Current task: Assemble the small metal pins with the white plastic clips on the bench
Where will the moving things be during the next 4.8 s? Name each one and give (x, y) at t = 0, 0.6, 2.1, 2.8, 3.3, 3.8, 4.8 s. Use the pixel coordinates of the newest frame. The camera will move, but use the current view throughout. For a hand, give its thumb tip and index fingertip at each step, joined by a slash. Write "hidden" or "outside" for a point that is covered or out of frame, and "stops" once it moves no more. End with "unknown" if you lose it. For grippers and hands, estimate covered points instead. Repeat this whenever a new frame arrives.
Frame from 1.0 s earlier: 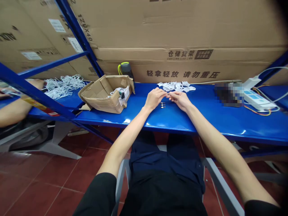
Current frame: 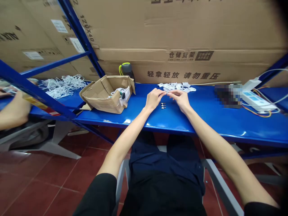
metal pin with white clip: (167, 93) (166, 95) (163, 101) stops
left hand: (166, 93)/(166, 93) (164, 94)/(166, 95) (158, 97)/(159, 96) (158, 97)/(159, 96) (156, 95)/(158, 96) (160, 96)/(160, 97) (159, 96)/(160, 98)
right hand: (167, 93)/(168, 93) (165, 95)/(166, 97) (168, 99)/(166, 95) (168, 99)/(166, 95) (168, 99)/(167, 95) (170, 97)/(166, 95) (168, 95)/(165, 95)

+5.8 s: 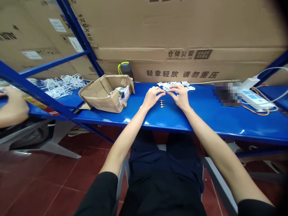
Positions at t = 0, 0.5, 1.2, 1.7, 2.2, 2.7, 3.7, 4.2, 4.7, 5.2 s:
small metal pin: (165, 92) (161, 91) (164, 92) (158, 96) (158, 96) (158, 96) hidden hidden (166, 90) (165, 91)
small white plastic clip: hidden hidden hidden hidden hidden hidden (177, 94) (169, 94) (167, 91) (166, 92)
left hand: (165, 93)/(165, 93) (161, 91)/(161, 92) (164, 91)/(164, 92) (158, 88)/(158, 90) (152, 82)/(152, 85) (149, 79)/(149, 81) (161, 88)/(161, 88) (161, 89)/(162, 89) (164, 91)/(164, 91) (164, 91)/(163, 91)
right hand: (168, 91)/(165, 91) (179, 91)/(177, 93) (171, 94)/(170, 94) (173, 96)/(171, 97) (150, 107)/(153, 98) (162, 95)/(160, 92) (178, 95)/(177, 96) (169, 94)/(168, 95) (165, 92)/(167, 92) (164, 92)/(166, 92)

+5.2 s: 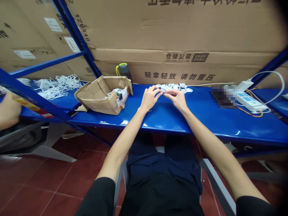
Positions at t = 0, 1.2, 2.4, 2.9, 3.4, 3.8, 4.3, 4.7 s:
small metal pin: (163, 93) (161, 103) (161, 107) stops
small metal pin: hidden hidden (156, 99) (157, 99) (158, 98) (164, 96) (164, 95) (162, 93)
small white plastic clip: (164, 94) (161, 103) (160, 107) stops
left hand: (162, 93)/(162, 93) (155, 96)/(158, 96) (155, 96)/(155, 98) (155, 96)/(155, 99) (156, 96)/(156, 98) (164, 95)/(163, 96) (164, 97)/(163, 96) (161, 93)/(160, 94)
right hand: (163, 94)/(164, 94) (161, 102)/(162, 103) (163, 107)/(162, 107) (164, 107)/(163, 108) (170, 97)/(167, 97) (164, 96)/(165, 99) (166, 94)/(165, 97) (176, 95)/(176, 97)

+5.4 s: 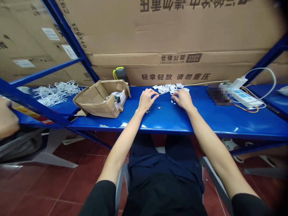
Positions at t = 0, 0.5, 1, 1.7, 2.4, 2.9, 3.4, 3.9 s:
right hand: (173, 96)/(172, 98) (165, 94)/(166, 95) (163, 97)/(164, 96) (163, 97)/(164, 95) (163, 99)/(160, 97) (163, 98)/(162, 100) (161, 95)/(162, 96) (162, 95)/(163, 94)

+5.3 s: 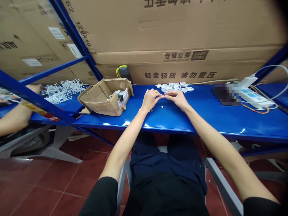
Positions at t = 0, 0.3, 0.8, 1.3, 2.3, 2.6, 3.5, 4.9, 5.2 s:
small metal pin: (164, 96) (163, 100) (162, 105) stops
small white plastic clip: (164, 96) (163, 100) (162, 105) stops
left hand: (163, 96)/(163, 97) (161, 99)/(162, 98) (154, 96)/(157, 97) (155, 97)/(158, 98) (155, 97)/(158, 97) (153, 97)/(155, 97) (159, 97)/(161, 93) (158, 93)/(159, 94) (159, 93)/(159, 95)
right hand: (164, 96)/(164, 96) (164, 100)/(164, 101) (163, 105)/(163, 106) (163, 107)/(164, 107) (164, 107)/(164, 108) (175, 96)/(172, 97) (171, 97)/(171, 97) (180, 94)/(179, 94) (177, 95)/(177, 97)

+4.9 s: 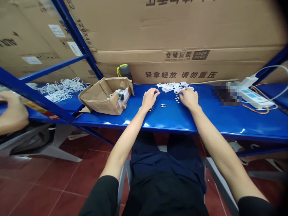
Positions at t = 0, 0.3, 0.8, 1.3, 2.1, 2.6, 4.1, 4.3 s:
small metal pin: (160, 92) (161, 93) (164, 94) (164, 96) (164, 94) (164, 95) (163, 102) (163, 102)
small white plastic clip: hidden (177, 95) (168, 94) (166, 96) (165, 95) (165, 95) (162, 102) (162, 102)
left hand: (158, 92)/(159, 94) (159, 92)/(159, 94) (162, 94)/(162, 95) (163, 95)/(163, 96) (163, 94)/(163, 96) (164, 94)/(164, 96) (151, 95)/(154, 96) (154, 96)/(155, 98)
right hand: (181, 93)/(179, 94) (177, 95)/(177, 96) (167, 95)/(168, 94) (166, 96)/(166, 96) (165, 95)/(164, 95) (164, 95)/(165, 95) (170, 96)/(167, 95) (167, 99)/(165, 100)

